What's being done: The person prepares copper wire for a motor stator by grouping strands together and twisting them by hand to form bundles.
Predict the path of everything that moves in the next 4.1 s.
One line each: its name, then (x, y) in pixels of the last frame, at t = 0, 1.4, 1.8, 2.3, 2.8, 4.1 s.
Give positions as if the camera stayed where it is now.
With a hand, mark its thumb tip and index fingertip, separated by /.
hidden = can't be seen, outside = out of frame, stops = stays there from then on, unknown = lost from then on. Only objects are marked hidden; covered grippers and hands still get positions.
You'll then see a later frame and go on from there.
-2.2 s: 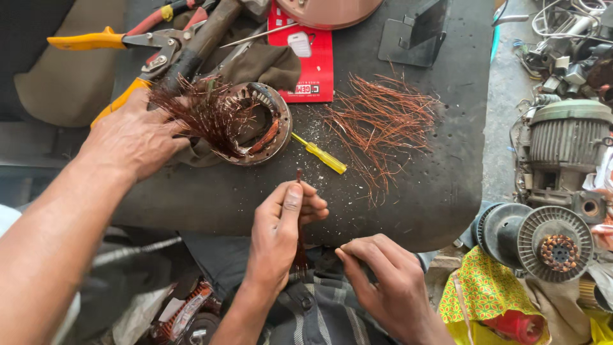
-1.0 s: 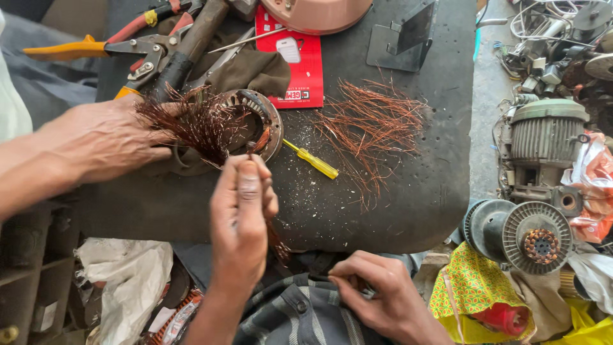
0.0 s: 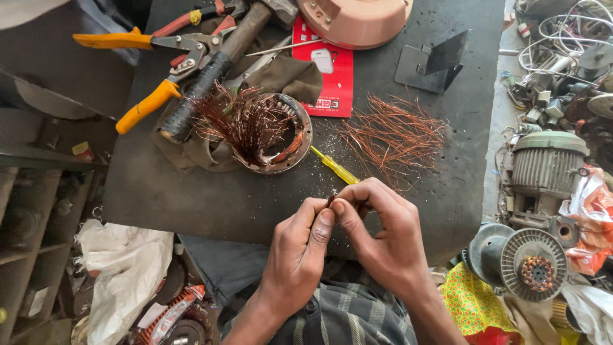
twisted copper wire bundle: (331, 201) (298, 201) (324, 182) (352, 167) (333, 163) (347, 215)
left hand: (328, 212)/(335, 212) (296, 211)/(302, 219) (320, 192)/(327, 198) (353, 177)/(357, 180) (332, 175)/(340, 182) (348, 180)/(365, 183)
right hand: (337, 203)/(342, 201) (356, 130)/(361, 122) (393, 113)/(392, 108) (478, 75)/(476, 68) (587, 41)/(560, 51) (359, 176)/(366, 151)

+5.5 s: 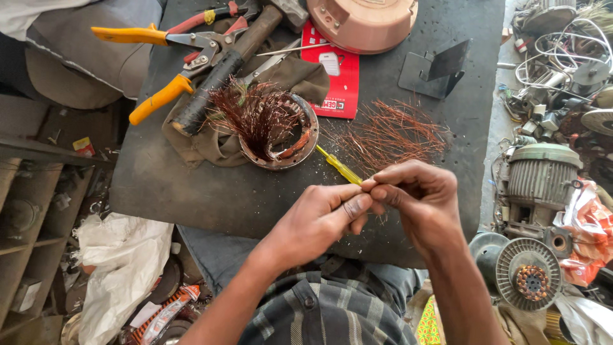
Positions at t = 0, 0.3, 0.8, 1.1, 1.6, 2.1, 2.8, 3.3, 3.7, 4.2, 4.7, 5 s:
twisted copper wire bundle: (364, 192) (375, 201) (373, 251) (378, 252) (379, 245) (374, 243) (362, 244) (353, 267) (331, 226) (328, 223) (355, 211) (342, 192)
left hand: (366, 200)/(376, 214) (362, 210)/(362, 234) (345, 262)/(353, 258) (339, 266)/(353, 260) (349, 266)/(348, 279) (341, 263)/(345, 260) (345, 263)/(352, 257) (361, 281)/(360, 310) (355, 243)/(358, 241) (333, 241)/(327, 237) (275, 236)/(285, 228) (194, 230)/(197, 219)
right hand: (378, 189)/(380, 174) (390, 222)/(377, 184) (376, 268)/(367, 253) (367, 268)/(363, 267) (368, 270)/(364, 251) (360, 271)/(365, 243) (370, 254)/(370, 250) (380, 304)/(370, 286) (377, 228)/(366, 224) (403, 206)/(394, 221) (444, 197)/(435, 204) (438, 170)/(422, 180)

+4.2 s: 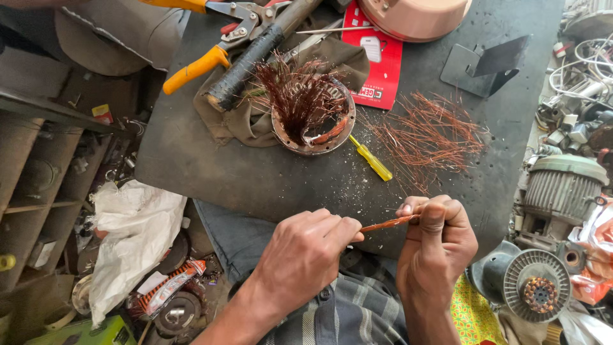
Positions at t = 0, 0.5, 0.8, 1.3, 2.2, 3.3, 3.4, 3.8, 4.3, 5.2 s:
twisted copper wire bundle: (383, 225) (390, 212) (384, 192) (309, 185) (261, 171) stops
small bunch of loose copper strands: hidden hidden hidden hidden hidden (404, 179) (403, 182) (371, 159) (393, 212) (395, 220)
left hand: (355, 237)/(350, 232) (293, 225)/(304, 218) (214, 212)/(217, 202) (266, 194)/(277, 184) (297, 201)/(297, 183) (398, 166)/(405, 162) (390, 168)/(398, 166) (333, 157)/(345, 153) (382, 218)/(383, 217) (386, 226)/(393, 219)
right hand: (434, 208)/(420, 222) (476, 203)/(464, 209) (475, 175)/(455, 183) (355, 184)/(350, 178) (421, 237)/(425, 233) (411, 201)/(414, 189) (406, 206)/(409, 193) (412, 204)/(414, 191) (392, 224)/(403, 193) (406, 224)/(411, 193)

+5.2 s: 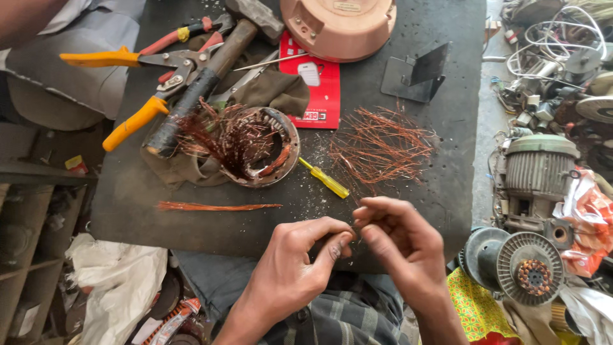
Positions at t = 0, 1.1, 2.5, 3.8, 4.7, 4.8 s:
small bunch of loose copper strands: (353, 233) (349, 228) (360, 202) (505, 106) (437, 106) (440, 102)
left hand: (342, 241)/(349, 233) (342, 227)/(344, 226) (350, 199)/(352, 194) (360, 156)/(360, 154) (389, 185)/(398, 177) (389, 188)/(400, 179)
right hand: (368, 234)/(368, 204) (388, 110)/(379, 103) (435, 55)/(435, 50) (608, 58)/(593, 60) (461, 83)/(464, 80) (460, 85)/(460, 81)

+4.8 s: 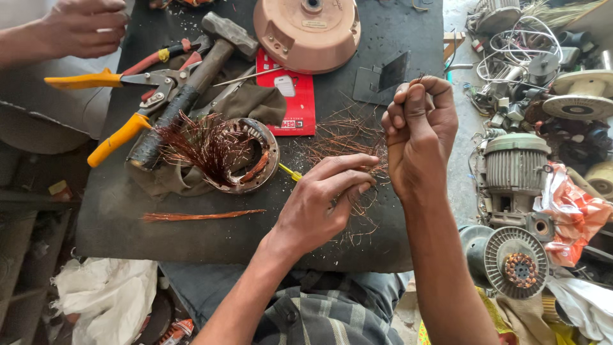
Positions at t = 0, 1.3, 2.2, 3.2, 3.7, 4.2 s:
small bunch of loose copper strands: (402, 105) (374, 158) (351, 188) (349, 193) (349, 193) (351, 198)
left hand: (362, 188)/(371, 178) (340, 176)/(339, 165) (349, 177)/(353, 165) (344, 177)/(350, 169) (341, 179)/(350, 172) (343, 191)/(355, 180)
right hand: (417, 89)/(418, 86) (377, 145)/(370, 139) (359, 171)/(367, 169) (355, 180)/(363, 174) (354, 183)/(362, 179) (360, 189)/(364, 183)

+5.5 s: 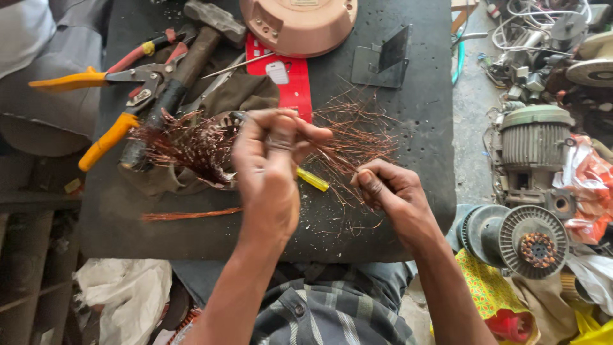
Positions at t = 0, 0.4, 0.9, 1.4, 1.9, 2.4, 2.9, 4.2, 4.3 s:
small bunch of loose copper strands: (330, 155) (314, 164) (322, 179) (330, 190) (337, 190) (338, 197) (338, 201) (338, 209) (337, 209)
left hand: (285, 117)/(291, 117) (276, 133)/(284, 131) (305, 164)/(309, 160) (306, 167)/(313, 164) (318, 171)/(322, 173) (314, 170)/(318, 169) (319, 173)/(324, 173) (320, 182)/(331, 177) (318, 181)/(329, 177)
right hand: (364, 176)/(356, 185) (394, 167)/(387, 157) (325, 197)/(331, 176) (353, 210)/(355, 187) (357, 198)/(366, 187) (373, 201)/(380, 187) (361, 214)/(373, 196) (363, 220)/(362, 205) (360, 220)/(360, 204)

